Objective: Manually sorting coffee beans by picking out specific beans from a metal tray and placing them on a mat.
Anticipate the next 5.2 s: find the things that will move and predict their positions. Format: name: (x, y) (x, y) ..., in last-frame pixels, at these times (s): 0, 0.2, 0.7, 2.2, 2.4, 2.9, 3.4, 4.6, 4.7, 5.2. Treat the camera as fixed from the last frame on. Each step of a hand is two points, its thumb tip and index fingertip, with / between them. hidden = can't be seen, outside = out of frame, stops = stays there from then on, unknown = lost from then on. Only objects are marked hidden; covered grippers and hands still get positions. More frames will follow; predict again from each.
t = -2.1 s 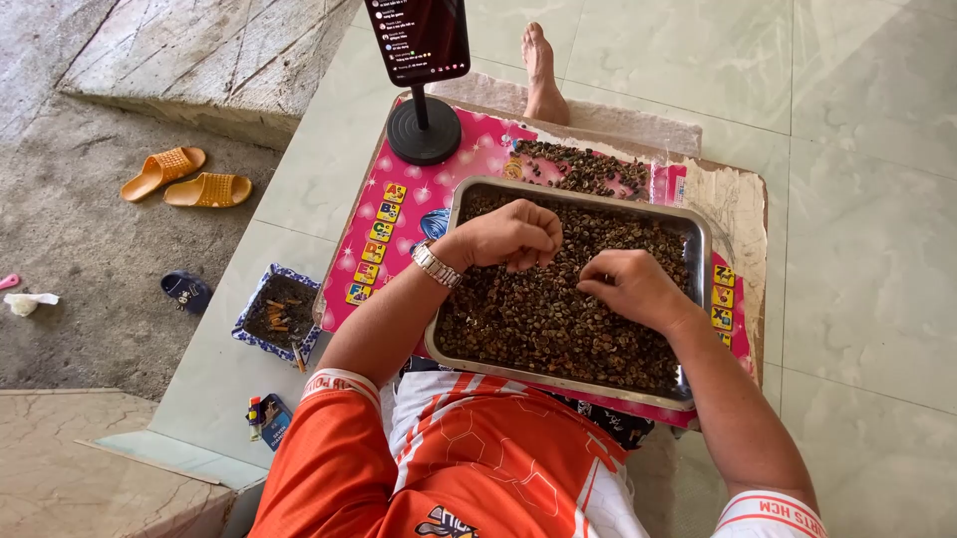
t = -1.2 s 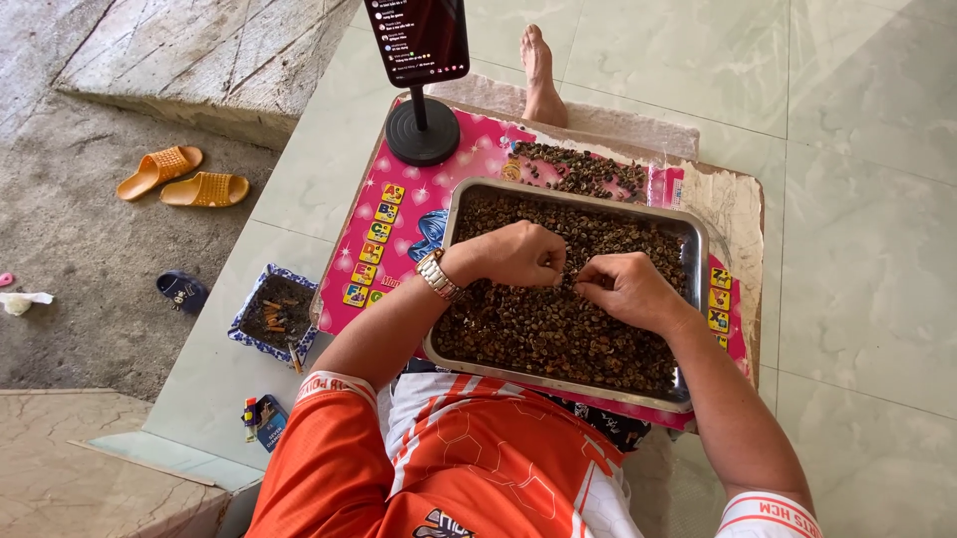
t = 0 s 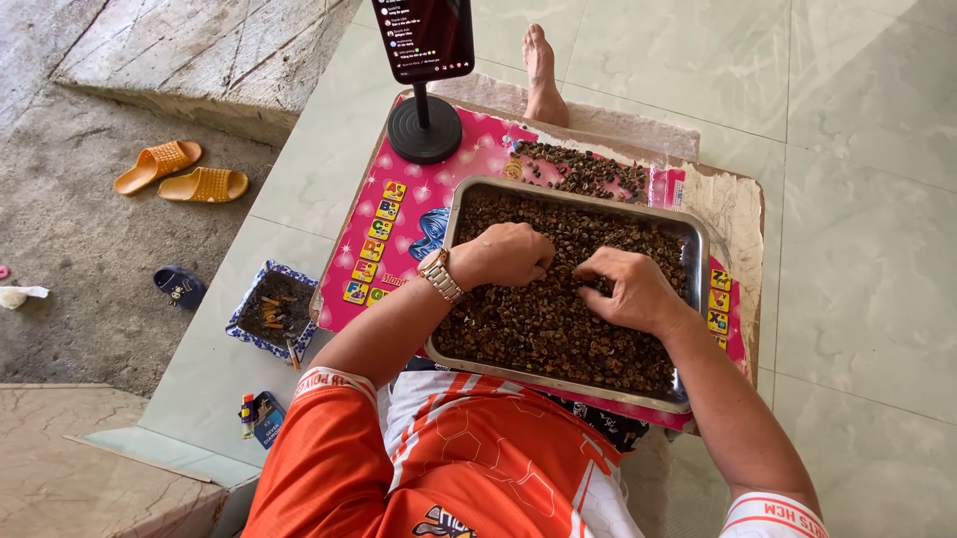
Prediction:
left hand: (544, 272)/(534, 271) (554, 248)/(550, 262) (543, 290)/(542, 282) (561, 240)/(554, 256) (542, 294)/(547, 278) (554, 231)/(550, 245) (539, 285)/(534, 279) (558, 263)/(549, 266) (554, 275)/(550, 270) (557, 280)/(547, 279)
right hand: (581, 291)/(577, 278) (568, 305)/(572, 283) (591, 269)/(593, 271) (576, 290)/(579, 287) (577, 283)/(584, 268) (576, 294)/(580, 286) (580, 277)/(580, 271) (578, 282)/(581, 278) (577, 283)/(580, 278) (562, 301)/(570, 296)

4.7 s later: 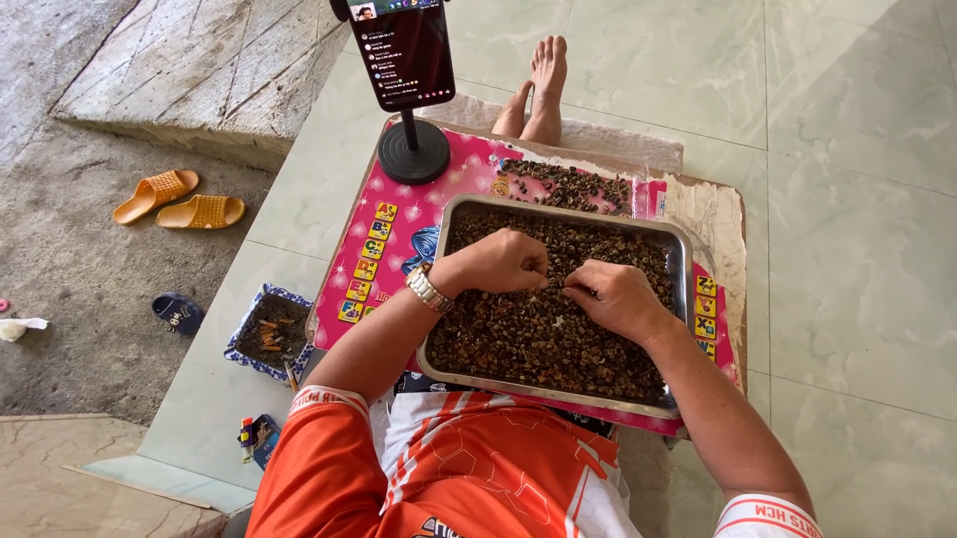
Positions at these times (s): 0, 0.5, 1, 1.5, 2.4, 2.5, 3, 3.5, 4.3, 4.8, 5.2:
left hand: (543, 284)/(539, 279) (546, 288)/(536, 287) (554, 179)/(540, 205) (570, 142)/(550, 167) (529, 264)/(525, 278) (539, 235)/(543, 240) (512, 256)/(516, 256) (502, 295)/(503, 295) (505, 322)/(508, 307) (498, 300)/(504, 305) (512, 267)/(517, 279)
right hand: (567, 290)/(569, 286) (552, 308)/(560, 304) (560, 292)/(565, 290) (570, 274)/(568, 268) (554, 314)/(556, 288) (556, 313)/(554, 295) (553, 312)/(552, 304) (555, 287)/(559, 290) (599, 161)/(609, 126) (641, 139)/(647, 107) (564, 302)/(563, 266)

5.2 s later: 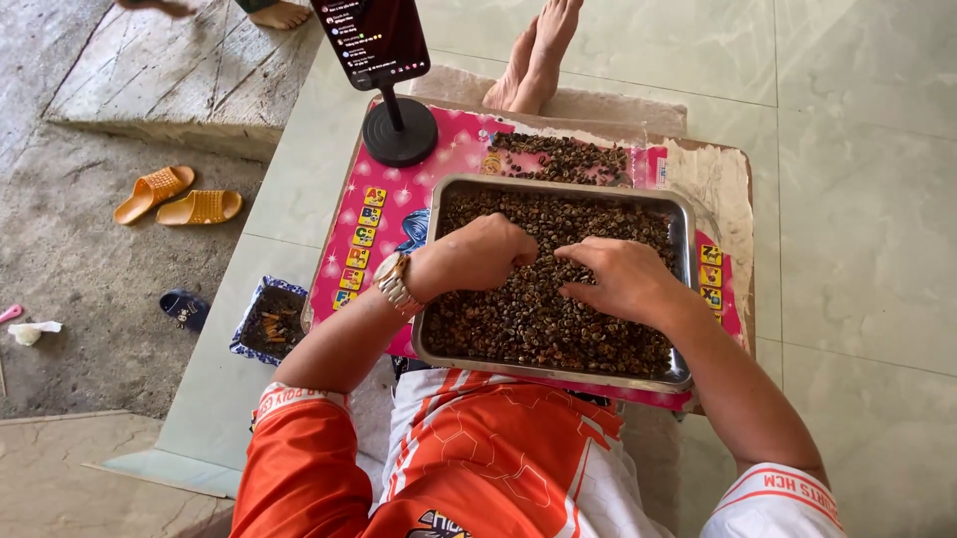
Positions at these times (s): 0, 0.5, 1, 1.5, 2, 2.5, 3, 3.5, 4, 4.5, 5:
left hand: (508, 257)/(515, 269) (552, 110)/(579, 2) (512, 290)/(514, 286) (517, 252)/(520, 257) (532, 114)/(563, 24) (513, 287)/(521, 277) (522, 273)/(520, 274) (509, 249)/(512, 258) (529, 144)/(533, 152) (512, 280)/(514, 266) (507, 278)/(508, 290)
right hand: (564, 290)/(562, 253) (560, 292)/(556, 261) (560, 298)/(558, 285) (549, 298)/(553, 274) (559, 291)/(561, 270) (557, 299)/(560, 288) (550, 295)/(550, 278) (556, 293)/(555, 289) (553, 285)/(556, 279) (607, 154)/(606, 139) (545, 299)/(549, 271)

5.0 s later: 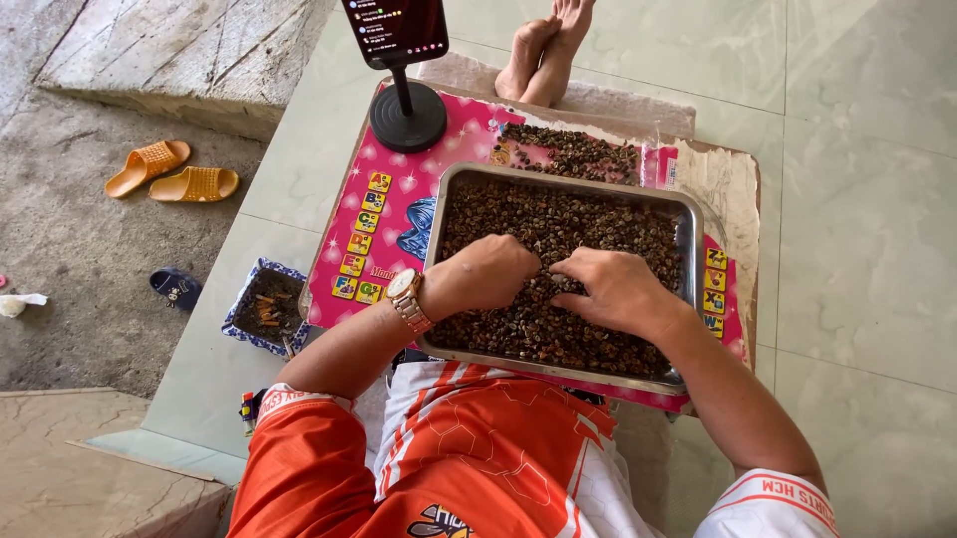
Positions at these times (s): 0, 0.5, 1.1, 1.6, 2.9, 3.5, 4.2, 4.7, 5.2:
left hand: (514, 273)/(514, 285) (524, 250)/(532, 261) (542, 164)/(553, 159) (510, 276)/(507, 286) (519, 245)/(524, 226) (462, 217)/(454, 218) (457, 216)/(449, 218) (496, 300)/(497, 281) (510, 293)/(504, 295)
right hand: (551, 296)/(556, 269) (556, 296)/(559, 269) (561, 296)/(561, 268) (555, 310)/(555, 280) (569, 274)/(569, 259) (902, 36)/(929, 14) (771, 102)/(787, 74) (598, 320)/(599, 286) (577, 332)/(576, 304)

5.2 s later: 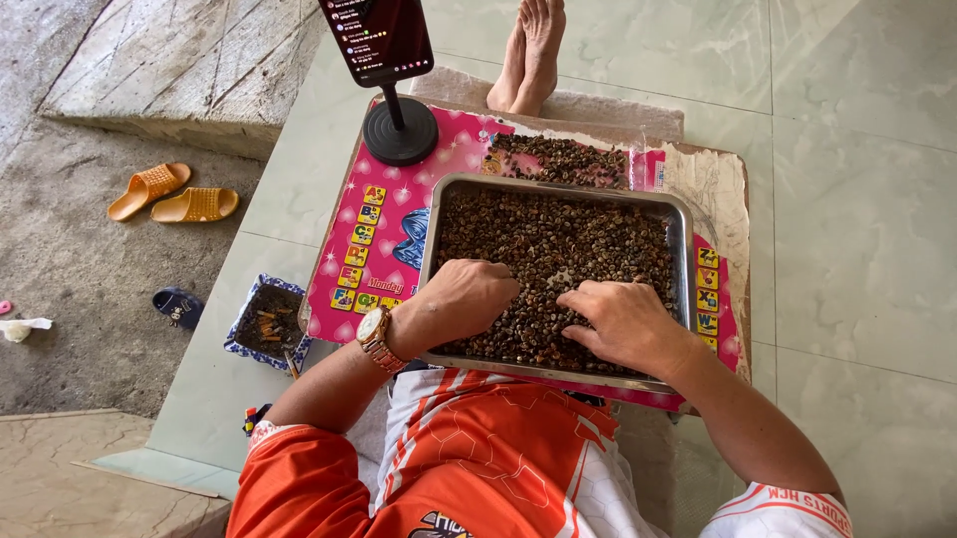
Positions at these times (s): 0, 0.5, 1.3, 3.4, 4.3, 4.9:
clear drinking glass with pink flower print: hidden hidden hidden hidden (629, 474) (647, 469)
left hand: (502, 296)/(497, 298) (447, 265)/(443, 250) (504, 286)/(508, 304) (397, 287)/(392, 287) (392, 289)/(389, 291) (390, 290)/(384, 298)
right hand: (570, 332)/(568, 304) (591, 317)/(590, 293) (558, 321)/(551, 301) unknown

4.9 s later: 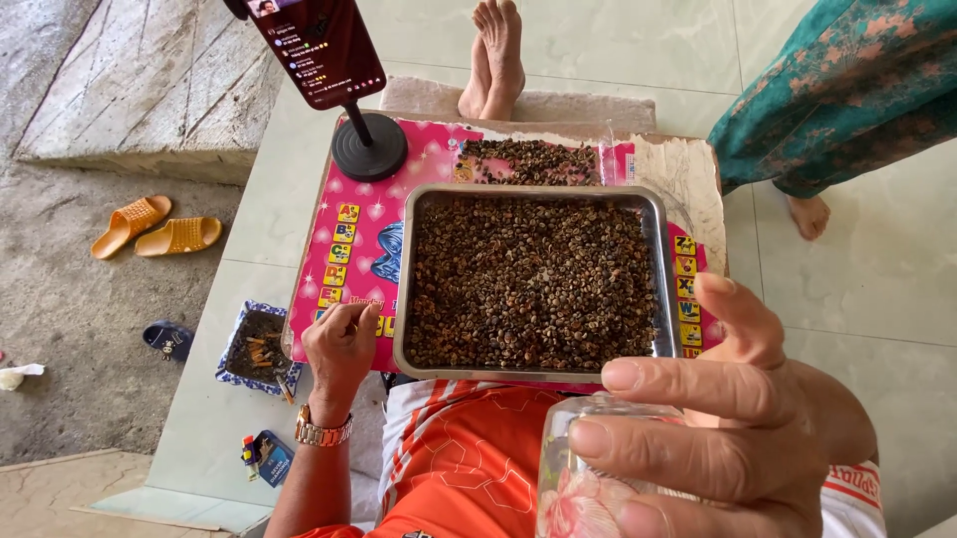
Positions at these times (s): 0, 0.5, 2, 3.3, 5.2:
clear drinking glass with pink flower print: (610, 478) (630, 483) (663, 493) (708, 500) hidden
left hand: (374, 304)/(369, 312) (369, 308)/(366, 316) (354, 320)/(366, 327) (349, 321)/(366, 326) (496, 302)/(492, 280)
right hand: (624, 506)/(619, 506) (623, 468)/(619, 523) (637, 498)/outside (623, 500)/outside (788, 156)/(804, 110)

